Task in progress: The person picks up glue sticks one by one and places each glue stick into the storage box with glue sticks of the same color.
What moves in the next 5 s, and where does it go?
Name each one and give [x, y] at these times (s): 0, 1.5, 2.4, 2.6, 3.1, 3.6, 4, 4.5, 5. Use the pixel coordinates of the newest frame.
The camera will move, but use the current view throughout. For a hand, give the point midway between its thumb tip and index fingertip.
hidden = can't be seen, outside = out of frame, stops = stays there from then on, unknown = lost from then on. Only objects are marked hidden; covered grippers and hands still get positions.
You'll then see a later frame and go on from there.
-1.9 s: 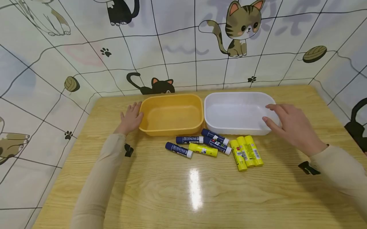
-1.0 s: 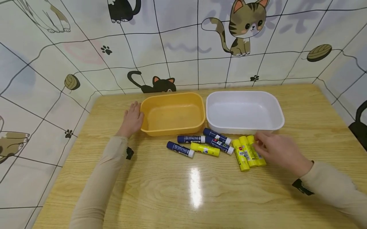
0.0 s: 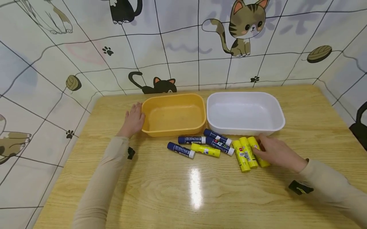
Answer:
yellow glue stick: [258, 151] [253, 125] [247, 107] [246, 105] [246, 108] [245, 113] [248, 114] [242, 114] [242, 114]
right hand: [257, 147] [254, 120] [247, 102] [246, 102] [246, 107] [245, 108] [249, 109] [247, 108] [239, 111]

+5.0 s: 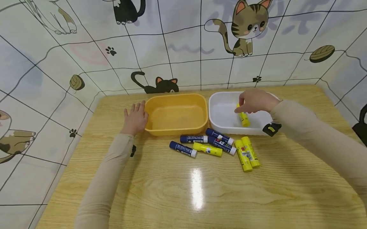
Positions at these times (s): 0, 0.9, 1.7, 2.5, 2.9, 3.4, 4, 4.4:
right hand: [241, 111] [245, 124] [243, 143] [251, 149] stops

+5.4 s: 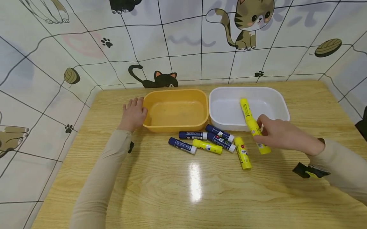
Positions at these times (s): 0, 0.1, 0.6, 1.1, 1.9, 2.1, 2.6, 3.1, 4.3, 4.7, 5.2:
yellow glue stick: [257, 135] [257, 134] [262, 129] [264, 119] [262, 108] [261, 107] [260, 106] [256, 106] [253, 109] stops
right hand: [258, 133] [258, 133] [261, 126] [264, 115] [262, 106] [261, 105] [259, 106] [256, 107] [256, 108] [255, 111] [256, 116]

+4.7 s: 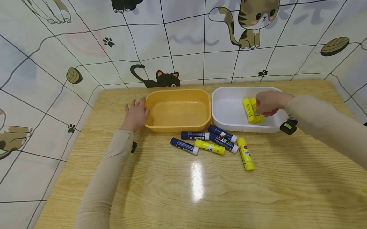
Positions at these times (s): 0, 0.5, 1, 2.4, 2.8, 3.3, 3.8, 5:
yellow glue stick: [245, 154] [245, 154] [245, 154] [245, 154] [246, 154] [246, 155] [248, 156] [257, 137]
right hand: [259, 112] [260, 117] [257, 127] [247, 151] [246, 153] [246, 154] [246, 154] [256, 135]

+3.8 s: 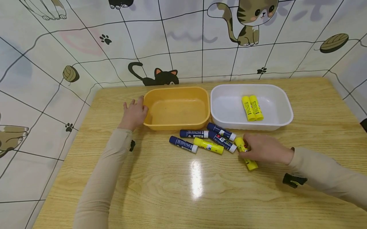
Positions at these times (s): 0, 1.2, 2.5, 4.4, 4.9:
yellow glue stick: [247, 154] [255, 135] [267, 106] stops
right hand: [245, 152] [255, 133] [269, 104] [266, 105] unknown

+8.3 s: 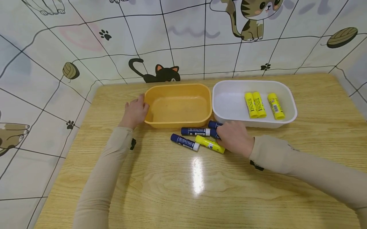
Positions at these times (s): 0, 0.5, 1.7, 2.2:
dark blue glue stick: [217, 135] [217, 134] [208, 117] [205, 108]
right hand: [223, 138] [226, 139] [215, 122] [213, 112]

